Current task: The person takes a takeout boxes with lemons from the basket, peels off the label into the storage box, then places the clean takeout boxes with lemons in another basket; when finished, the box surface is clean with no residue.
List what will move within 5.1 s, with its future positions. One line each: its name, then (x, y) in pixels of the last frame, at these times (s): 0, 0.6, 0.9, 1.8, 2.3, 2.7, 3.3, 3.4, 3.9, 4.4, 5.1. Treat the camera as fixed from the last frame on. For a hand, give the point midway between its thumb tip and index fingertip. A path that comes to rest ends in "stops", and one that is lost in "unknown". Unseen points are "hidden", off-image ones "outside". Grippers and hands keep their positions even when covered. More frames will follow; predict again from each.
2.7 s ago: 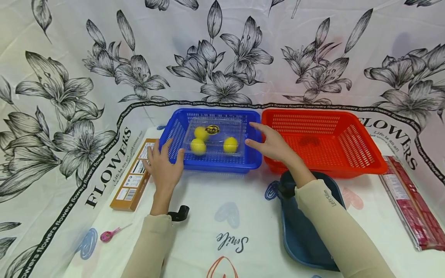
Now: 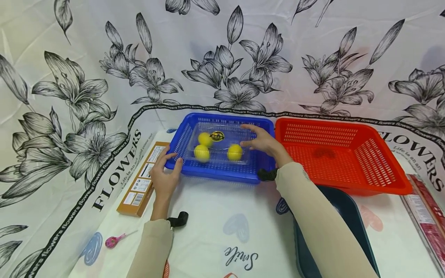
clear plastic takeout box with lemons: (220, 144) (220, 144) (222, 143) (229, 140) (238, 135) (251, 140) (264, 167) (264, 173) (258, 206) (255, 218) (250, 218)
round black and gold label: (217, 136) (217, 136) (218, 136) (225, 133) (236, 127) (249, 131) (262, 158) (262, 165) (253, 198) (247, 210) (245, 208)
right hand: (236, 135) (234, 136) (235, 133) (246, 129) (262, 124) (280, 130) (298, 159) (298, 165) (289, 196) (279, 209) (274, 210)

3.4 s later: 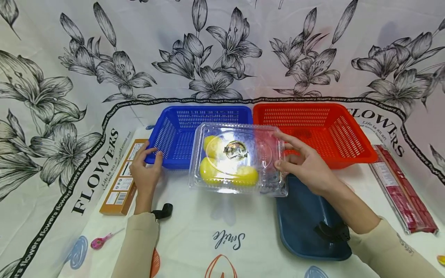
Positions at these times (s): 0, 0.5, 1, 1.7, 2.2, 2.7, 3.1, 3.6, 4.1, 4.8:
clear plastic takeout box with lemons: (238, 158) (235, 190) (234, 202) (230, 203) stops
round black and gold label: (236, 151) (230, 183) (226, 196) stops
left hand: (153, 151) (152, 150) (153, 150) (153, 150) (152, 147) (175, 144) (206, 173) (206, 190) stops
right hand: (270, 148) (264, 178) (256, 192) (252, 193) (253, 192) (258, 177) (251, 171) (235, 177) (219, 189) (217, 195)

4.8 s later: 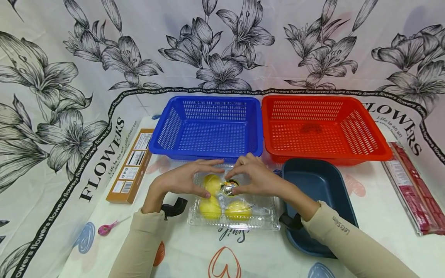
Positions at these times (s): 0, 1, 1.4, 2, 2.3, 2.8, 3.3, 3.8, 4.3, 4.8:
round black and gold label: (230, 188) (250, 179) (289, 171) (298, 185) stops
right hand: (223, 189) (247, 174) (287, 165) (294, 180) (296, 182) (297, 181) (301, 175) (351, 149) (371, 139) (371, 138)

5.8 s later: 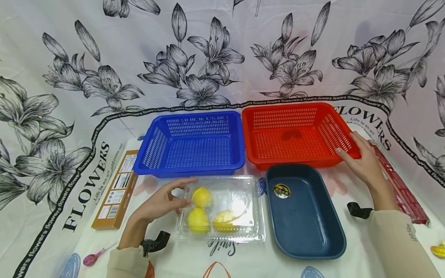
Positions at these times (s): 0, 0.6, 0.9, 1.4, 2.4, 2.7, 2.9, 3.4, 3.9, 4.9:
clear plastic takeout box with lemons: (221, 208) (220, 213) (225, 212) (241, 188) (286, 131) (291, 127) (294, 125) (301, 126) (303, 130) (303, 130)
left hand: (188, 192) (186, 193) (189, 190) (202, 165) (249, 116) (259, 112) (262, 111) (271, 112) (275, 118) (275, 118)

